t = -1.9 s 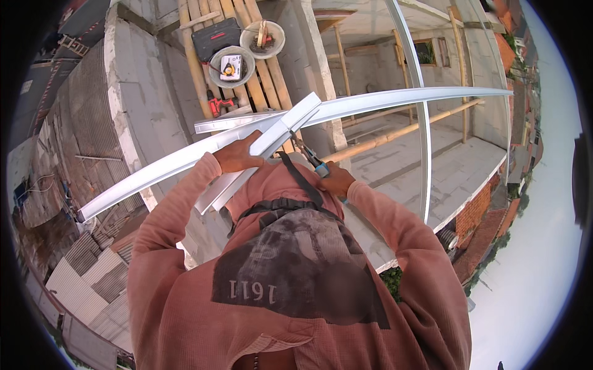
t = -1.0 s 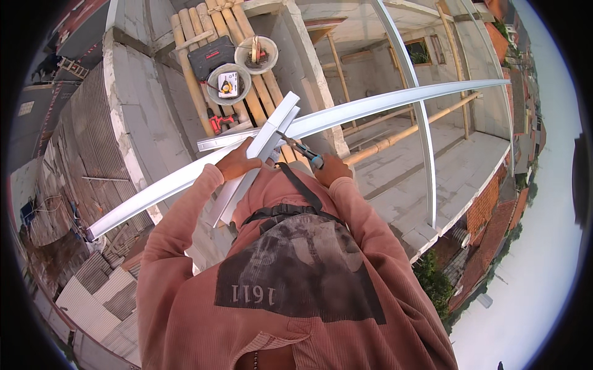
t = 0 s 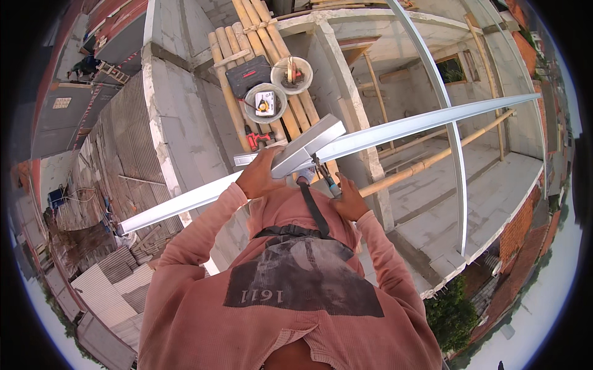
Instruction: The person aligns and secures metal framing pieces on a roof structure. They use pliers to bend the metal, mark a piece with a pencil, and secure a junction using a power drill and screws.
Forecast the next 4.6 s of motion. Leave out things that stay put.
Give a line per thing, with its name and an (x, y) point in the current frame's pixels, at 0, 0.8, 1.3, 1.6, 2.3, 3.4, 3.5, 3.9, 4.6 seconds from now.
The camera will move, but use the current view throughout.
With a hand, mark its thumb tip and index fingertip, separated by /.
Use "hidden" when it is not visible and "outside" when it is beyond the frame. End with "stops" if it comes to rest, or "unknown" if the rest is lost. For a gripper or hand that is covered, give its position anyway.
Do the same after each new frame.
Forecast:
silver metal channel piece: (301, 151) (220, 173) (202, 154) (198, 152) (202, 153) (235, 138) (246, 142) (270, 187) (278, 211)
teal-handled tin snips: (325, 175) (349, 202) (303, 122) stops
blue and grey pliers: hidden hidden hidden hidden (319, 141) (333, 228) (347, 220) (356, 198) (353, 216)
left hand: (283, 178)/(279, 147) (204, 157)/(234, 162) (186, 146)/(213, 146) (182, 148)/(209, 148) (188, 152)/(213, 153) (238, 145)/(239, 143) (256, 153)/(245, 144) (260, 207)/(267, 170) (274, 227)/(283, 193)
right hand: (333, 193)/(341, 174) (342, 218)/(346, 213) (306, 139)/(306, 130) (310, 137)/(311, 128) (318, 148)/(323, 145) (328, 231)/(325, 232) (341, 224)/(341, 223) (362, 211)/(357, 194) (359, 224)/(355, 211)

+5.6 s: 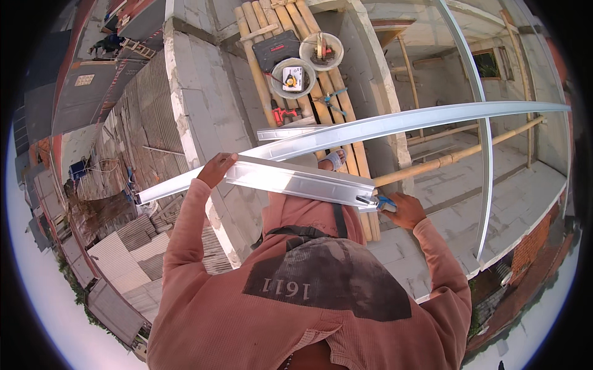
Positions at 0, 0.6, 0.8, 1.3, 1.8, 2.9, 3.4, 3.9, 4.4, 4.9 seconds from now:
silver metal channel piece: (296, 181) (296, 195) (298, 199) (296, 201) (304, 203) (291, 203) (292, 199) (264, 126) (287, 118) (287, 136)
blue and grey pliers: (380, 202) (376, 194) (376, 197) (376, 201) (377, 191) (357, 185) (389, 184) (381, 224) (390, 174) (384, 204)
left hand: (236, 158)/(229, 154) (285, 205)/(291, 187) (298, 207)/(292, 187) (295, 203)/(286, 186) (305, 207)/(294, 194) (309, 194)/(280, 187) (288, 194)/(304, 202) (260, 145)/(265, 107) (277, 147)/(289, 112) (269, 168)/(290, 128)
right hand: (382, 211)/(389, 200) (386, 199)/(393, 186) (383, 205)/(392, 194) (383, 208)/(391, 195) (388, 200)/(381, 181) (380, 205)/(381, 196) (413, 198)/(407, 177) (381, 236)/(375, 222) (387, 192)/(378, 175) (383, 211)/(368, 194)

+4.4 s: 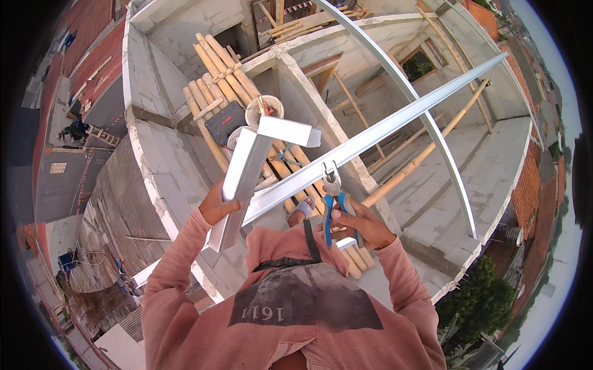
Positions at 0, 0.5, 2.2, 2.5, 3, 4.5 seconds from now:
silver metal channel piece: (241, 180) (245, 195) (261, 212) (261, 139) (250, 173) (243, 157)
blue and grey pliers: (335, 198) (339, 223) (375, 242) (306, 195) (363, 220) (323, 207)
left hand: (239, 206)/(242, 176) (237, 225)/(246, 188) (220, 216)/(250, 183) (260, 188)/(263, 130) (219, 209)/(243, 164) (227, 203)/(238, 159)
right hand: (334, 212)/(327, 203) (338, 229)/(324, 221) (369, 240)/(380, 239) (291, 202)/(288, 208) (353, 231)/(356, 235) (315, 215)/(316, 222)

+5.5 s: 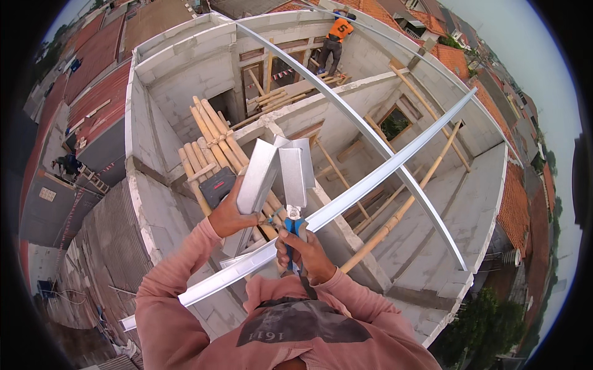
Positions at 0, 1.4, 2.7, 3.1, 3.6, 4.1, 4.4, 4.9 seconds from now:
silver metal channel piece: (255, 185) (270, 203) (246, 230) (239, 200) (251, 204) (245, 233) (254, 209) (242, 252)
blue and grey pliers: (294, 228) (295, 232) (328, 264) (306, 241) (302, 248) (340, 270) (294, 242) (348, 278)
left hand: (258, 221)/(253, 178) (281, 230)/(270, 194) (234, 264)/(250, 231) (235, 233)/(240, 189) (242, 237)/(244, 201) (218, 258)/(237, 225) (259, 241)/(259, 199) (209, 262)/(237, 239)
right hand: (285, 230)/(283, 240) (283, 237)/(283, 241) (322, 277)/(322, 278) (300, 249)/(301, 253) (294, 255)/(295, 261) (335, 279)/(339, 279) (283, 250)/(285, 253) (349, 291)/(354, 291)

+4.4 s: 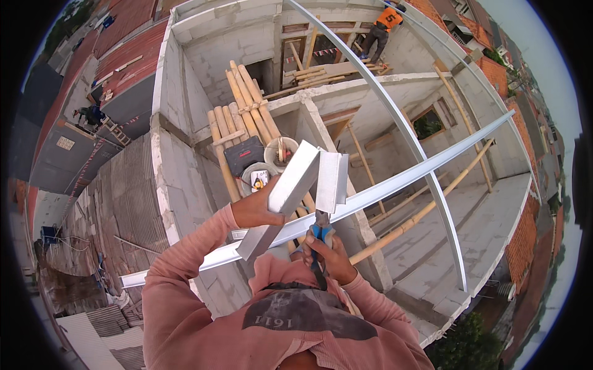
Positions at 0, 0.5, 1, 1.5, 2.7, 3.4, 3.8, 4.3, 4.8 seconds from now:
silver metal channel piece: (285, 192) (264, 236) (272, 191) (249, 192) (275, 218) (282, 209) stops
short metal channel offcut: hidden hidden hidden (382, 226) hidden (286, 209) (279, 205) (273, 221) (278, 225)
blue and grey pliers: (321, 233) (365, 279) (317, 227) (360, 262) hidden (285, 233) (293, 242) (298, 237) (298, 239)
left hand: (285, 226)/(291, 181) (227, 239)/(262, 220) (274, 213)/(279, 170) (241, 212)/(237, 184) (277, 224)/(280, 208) (285, 201)/(291, 205) (284, 206)/(279, 203) (277, 209)/(286, 220) (282, 213)/(289, 229)
right hand: (309, 240)/(309, 243) (363, 293)/(367, 293) (307, 231)/(309, 238) (349, 262)/(350, 264) (330, 296)/(329, 300) (281, 233)/(281, 239) (291, 241)/(289, 244) (296, 242)/(298, 232) (297, 243)/(296, 232)

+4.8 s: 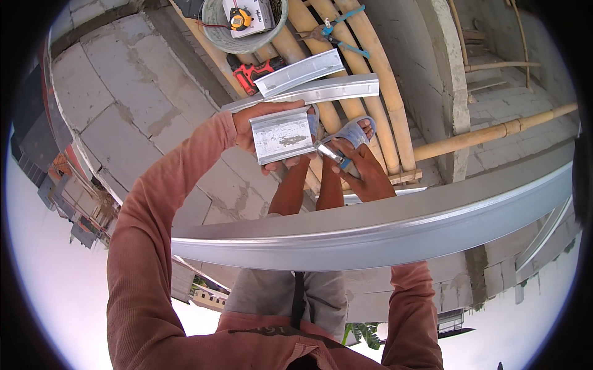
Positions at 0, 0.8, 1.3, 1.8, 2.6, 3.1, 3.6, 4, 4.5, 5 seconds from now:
short metal channel offcut: (282, 136) (282, 144) (299, 106) (306, 112) (305, 112) (300, 140) (297, 151) (304, 154) stops
blue and grey pliers: (340, 161) (337, 174) (321, 167) (321, 166) (312, 166) (322, 157) (329, 160) (333, 166) (341, 164) (331, 162)
left hand: (295, 98)/(314, 144) (305, 106)/(312, 153) (274, 67)/(316, 89) (286, 74)/(326, 98) (282, 88)/(313, 99) (299, 110)/(308, 124) (304, 122)/(306, 143) (308, 124)/(315, 145) (299, 119)/(312, 142) (303, 122)/(316, 144)
right hand: (335, 173)/(336, 140) (328, 186)/(335, 171) (311, 178)/(305, 171) (305, 180)/(305, 171) (303, 175)/(314, 163) (310, 168)/(330, 153) (323, 172)/(340, 162) (319, 170)/(331, 164) (324, 175)/(336, 160) (323, 174)/(336, 160)

